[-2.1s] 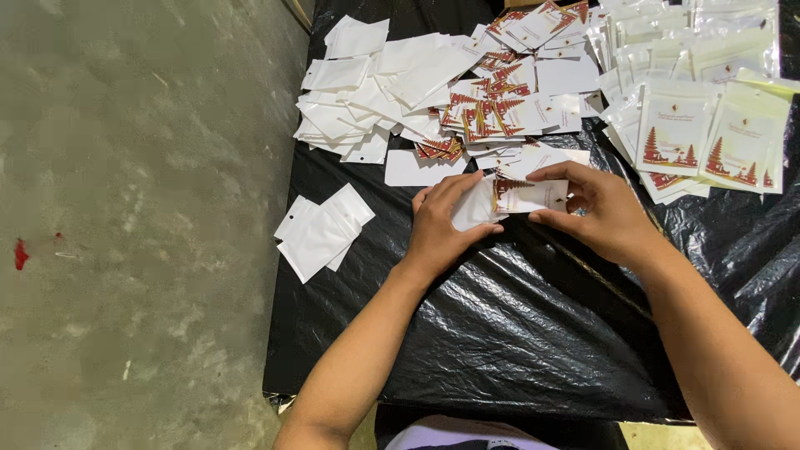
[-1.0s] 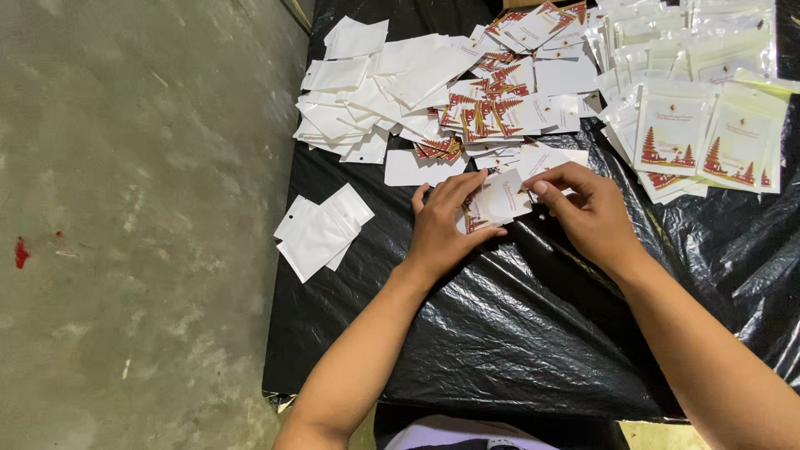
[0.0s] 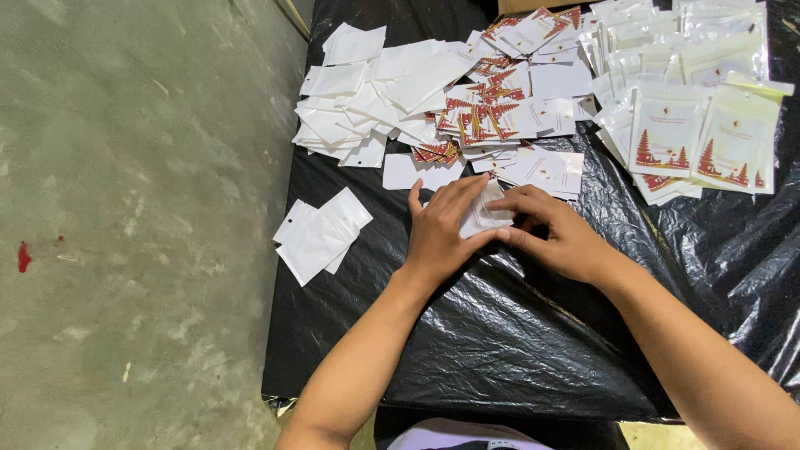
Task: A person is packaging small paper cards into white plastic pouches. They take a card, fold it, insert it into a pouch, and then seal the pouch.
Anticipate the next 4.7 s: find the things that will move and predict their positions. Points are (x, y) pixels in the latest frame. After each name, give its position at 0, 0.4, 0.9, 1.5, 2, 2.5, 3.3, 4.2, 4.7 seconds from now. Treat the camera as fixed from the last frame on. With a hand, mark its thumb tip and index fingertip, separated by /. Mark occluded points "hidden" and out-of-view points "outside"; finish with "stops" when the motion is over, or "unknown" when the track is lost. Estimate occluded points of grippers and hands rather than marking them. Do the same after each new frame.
white zip pouch with clear front: (479, 212) (477, 210) (490, 226) (496, 238) (495, 236) (495, 234) (749, 76) (717, 145) (715, 139)
paper card with red temple print: (480, 212) (478, 211) (489, 232) (495, 243) (494, 241) (495, 238) (744, 89) hidden hidden
left hand: (501, 235)/(486, 180) (499, 229)/(484, 175) (497, 216)/(483, 169) (493, 204)/(487, 224) (466, 203)/(476, 231) (469, 201)/(478, 231) (439, 193)/(456, 172) (435, 195)/(409, 162) (408, 191)/(379, 169)
right hand: (497, 233)/(488, 205) (496, 229)/(483, 201) (529, 208)/(510, 189) (507, 202)/(495, 208) (525, 199)/(506, 215) (516, 200)/(518, 176) (755, 131)/(765, 86) (677, 151)/(693, 144) (669, 144)/(700, 132)

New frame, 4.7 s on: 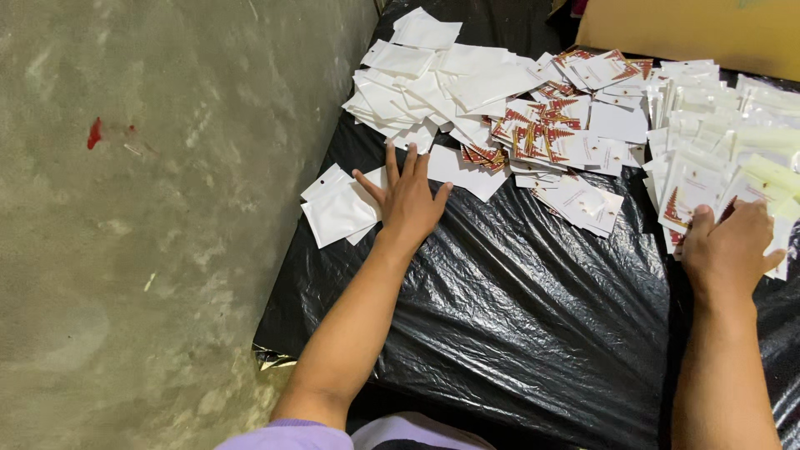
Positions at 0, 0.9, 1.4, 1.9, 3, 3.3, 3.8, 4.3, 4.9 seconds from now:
white zip pouch with clear front: (748, 215) (763, 209) (769, 200) stops
white zip pouch with clear front: (415, 138) (431, 157) (513, 215) (517, 228) (517, 235) (517, 234) (517, 235) (517, 236) (510, 229)
left hand: (450, 183)/(426, 154) (419, 188)/(430, 169) (515, 217)/(509, 192) (532, 233)/(513, 170) (536, 259)/(526, 193) (537, 261)/(528, 193) (532, 258)/(530, 202) (536, 257)/(534, 206) (528, 250)/(525, 202)
right hand: (704, 208)/(735, 205) (743, 188)/(772, 189) (643, 196)/(653, 185) (554, 229)/(553, 225) (558, 225)/(549, 213) (557, 225)/(547, 215) (561, 233)/(543, 224) (526, 253)/(535, 247) (555, 231)/(571, 202)

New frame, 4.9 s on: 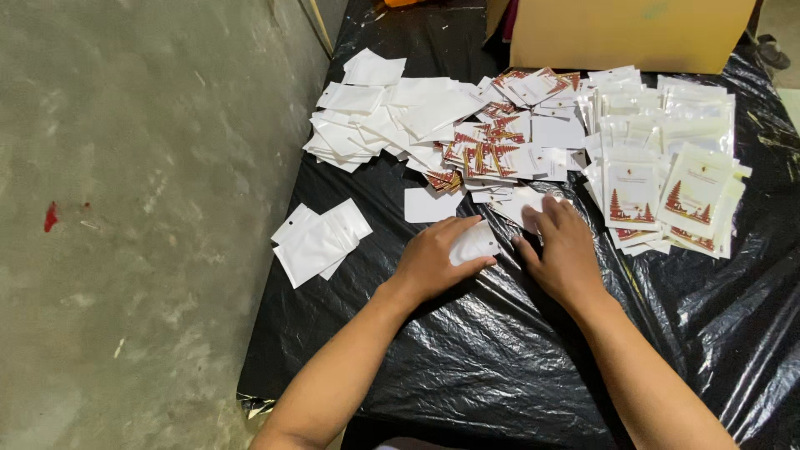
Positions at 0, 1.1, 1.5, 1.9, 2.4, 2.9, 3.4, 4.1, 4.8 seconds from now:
white zip pouch with clear front: (470, 245) (462, 242) (462, 243) (463, 244) (464, 244) (461, 240) stops
paper card with red temple print: (522, 207) (521, 219) (519, 220) (520, 219) (522, 217) (517, 215) (507, 230) (503, 237) (490, 231)
left hand: (489, 263)/(480, 218) (482, 261)/(470, 212) (482, 262)/(472, 213) (480, 264)/(471, 214) (477, 269)/(471, 215) (480, 259)/(467, 208) (480, 257)/(465, 202) (482, 266)/(470, 206) (485, 263)/(472, 203)
right hand: (515, 240)/(526, 211) (517, 246)/(544, 201) (521, 249)/(540, 197) (517, 245)/(546, 194) (518, 246)/(548, 195) (523, 240)/(534, 195) (518, 244)/(519, 214) (516, 257)/(513, 223) (524, 224)/(524, 225)

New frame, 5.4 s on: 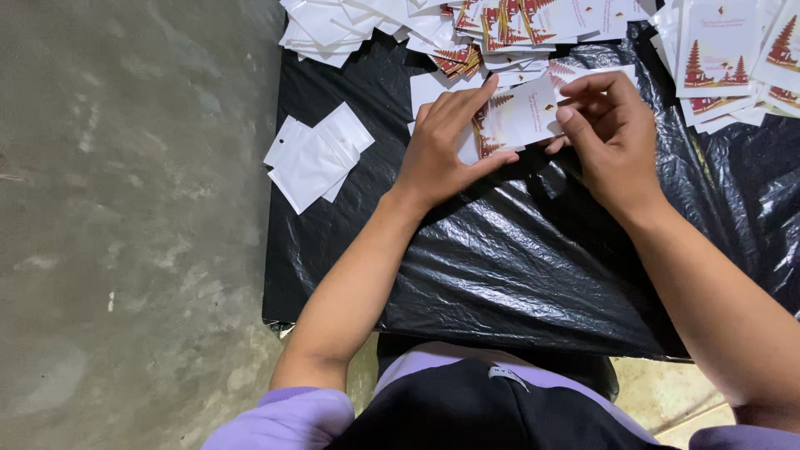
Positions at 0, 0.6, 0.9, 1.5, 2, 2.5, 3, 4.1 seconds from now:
white zip pouch with clear front: (480, 132) (490, 136) (492, 139) (501, 166) (519, 170) (520, 167) (510, 161) (746, 50)
paper card with red temple print: (516, 119) (497, 134) (494, 139) (498, 177) (519, 180) (519, 175) (511, 172) hidden
left hand: (517, 160)/(493, 80) (522, 164)/(505, 88) (519, 163)/(508, 89) (519, 142)/(512, 114) (513, 135)/(512, 145) (511, 127)/(513, 148) (485, 130)/(508, 151) (447, 110)/(469, 99)
right hand: (559, 109)/(566, 95) (530, 133)/(521, 122) (517, 151)/(500, 138) (527, 133)/(543, 89) (533, 130)/(537, 132) (551, 125)/(541, 139) (547, 126)/(534, 118) (722, 83)/(752, 25)

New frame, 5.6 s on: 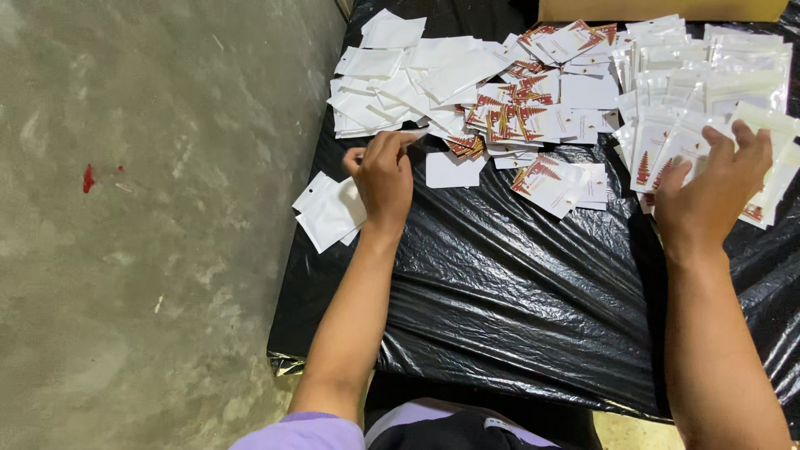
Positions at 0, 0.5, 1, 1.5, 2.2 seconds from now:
white zip pouch with clear front: (400, 138) (542, 192) (528, 206) (513, 204) (505, 213)
left hand: (393, 155)/(416, 138) (493, 213)/(495, 220) (481, 204)/(481, 221) (488, 201)/(501, 175) (520, 242)/(521, 176)
right hand: (686, 162)/(708, 132) (591, 169)/(566, 181) (569, 188)/(564, 186) (544, 204)/(541, 201) (523, 211)/(526, 214)

